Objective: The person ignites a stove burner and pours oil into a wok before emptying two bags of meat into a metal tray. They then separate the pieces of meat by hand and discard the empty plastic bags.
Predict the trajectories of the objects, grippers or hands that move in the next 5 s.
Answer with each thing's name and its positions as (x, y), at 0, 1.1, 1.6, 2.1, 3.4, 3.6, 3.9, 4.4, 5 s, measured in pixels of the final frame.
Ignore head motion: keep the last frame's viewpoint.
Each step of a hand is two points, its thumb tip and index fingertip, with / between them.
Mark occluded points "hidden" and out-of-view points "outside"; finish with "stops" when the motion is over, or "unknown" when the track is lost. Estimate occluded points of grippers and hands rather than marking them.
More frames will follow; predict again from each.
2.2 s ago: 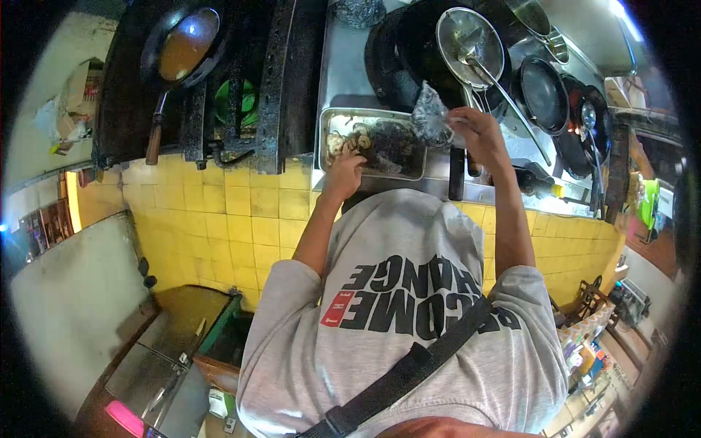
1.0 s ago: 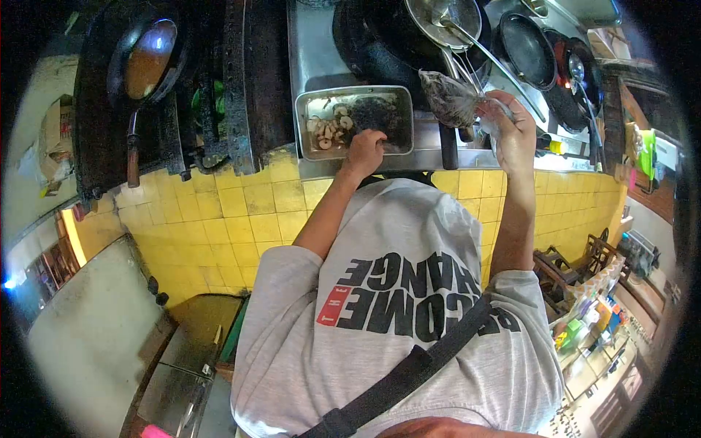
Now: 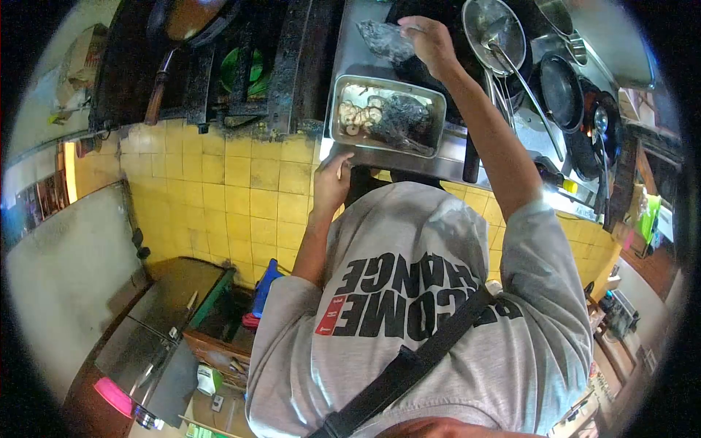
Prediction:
small knotted plastic bag of meat: (386, 39) (369, 44) stops
clear plastic meat bag: (401, 118) (408, 108) (405, 112) (395, 125) (409, 115) (415, 112) (423, 117) stops
left hand: (346, 164)/(350, 155) (306, 206)/(306, 198) (306, 202)/(306, 194) (308, 195)/(308, 187) (396, 127)/(369, 114) (396, 124)/(371, 100) (388, 112)/(387, 107) (383, 117)/(378, 110) (393, 112)/(382, 107)
right hand: (405, 31)/(400, 24) (374, 111)/(375, 108) (367, 120)/(370, 115) (384, 120)/(382, 109) (425, 115)/(427, 113) (440, 114)/(441, 109) (450, 117)/(450, 106) (453, 119)/(451, 109) (458, 119)/(459, 107)

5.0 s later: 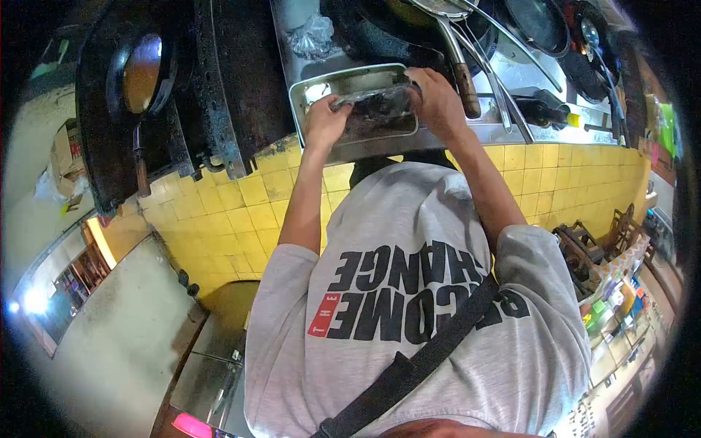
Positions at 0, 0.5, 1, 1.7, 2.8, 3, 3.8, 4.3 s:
clear plastic meat bag: (378, 106) (373, 105) (371, 104) (366, 119) (369, 110) (374, 111) (354, 113) (354, 111)
dark meat pieces: hidden hidden hidden hidden (374, 117) (381, 107) (389, 103) hidden
left hand: (351, 104)/(341, 101) (352, 99)/(347, 98) (347, 103)/(342, 102) (349, 102)/(348, 106) (356, 92)/(352, 95) (356, 91)/(353, 93) (330, 82)/(330, 83) (346, 82)/(344, 84)
right hand: (416, 88)/(412, 76) (357, 115)/(352, 106) (356, 114)/(355, 101) (365, 127)/(363, 120) (376, 101)/(368, 95) (379, 98)/(372, 92) (395, 103)/(386, 99) (349, 116)/(344, 114)

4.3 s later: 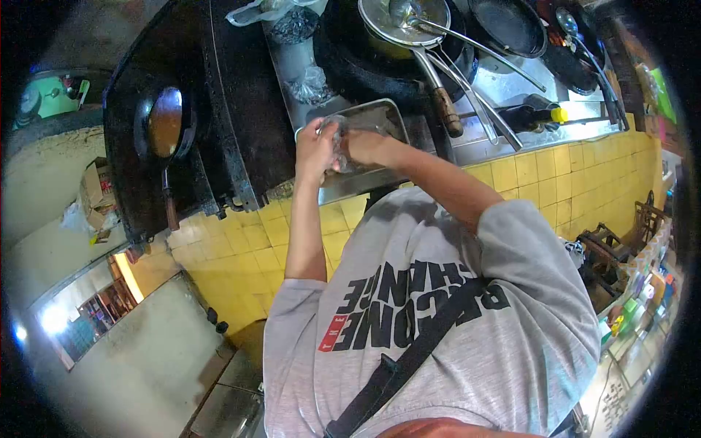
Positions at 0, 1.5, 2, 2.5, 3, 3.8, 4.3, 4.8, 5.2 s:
left hand: (334, 123)/(335, 125) (344, 130)/(338, 130) (329, 134)/(329, 136) (319, 133)/(323, 137) (329, 132)/(332, 137) (329, 134)/(330, 138) (321, 136)/(323, 141) (320, 137)/(322, 144) (329, 139)/(329, 145)
right hand: (346, 153)/(343, 151) (347, 162)/(336, 156) (363, 158)/(359, 156) (392, 133)/(388, 128) (344, 159)/(342, 157) (335, 171)/(334, 170) (362, 148)/(360, 146) (390, 136)/(386, 134) (321, 164)/(329, 174)

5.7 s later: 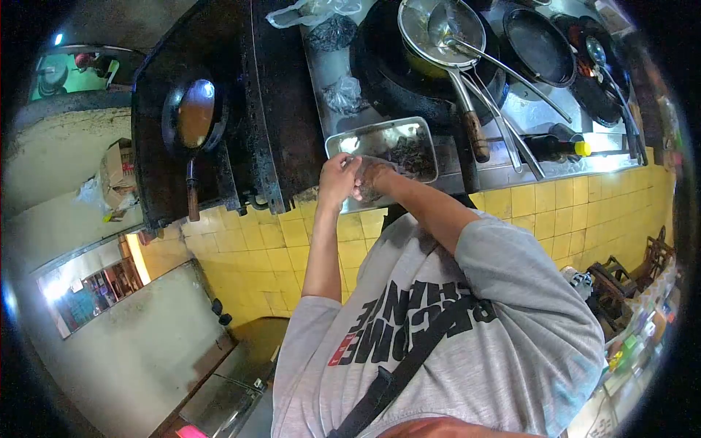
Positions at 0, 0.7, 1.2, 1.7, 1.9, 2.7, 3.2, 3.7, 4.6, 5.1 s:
clear plastic meat bag: (372, 177) (372, 174) (370, 173) (359, 168) (364, 173) (360, 177) (353, 176) (337, 115) (359, 65) (342, 101)
left hand: (361, 158)/(361, 163) (358, 153)/(360, 159) (356, 152)/(356, 159) (350, 149)/(350, 155) (350, 151)/(350, 156) (353, 159)/(354, 161) (337, 156)/(340, 157) (297, 108)/(306, 101) (370, 131)/(367, 123) (378, 142)/(381, 134)
right hand: (351, 188)/(356, 194) (353, 181)/(356, 181) (351, 179)/(348, 179) (368, 174)/(373, 173) (391, 169)/(386, 166) (376, 180)/(373, 181) (376, 197)/(366, 190) (356, 113)/(356, 102) (341, 51)/(362, 42) (365, 81)/(361, 70)

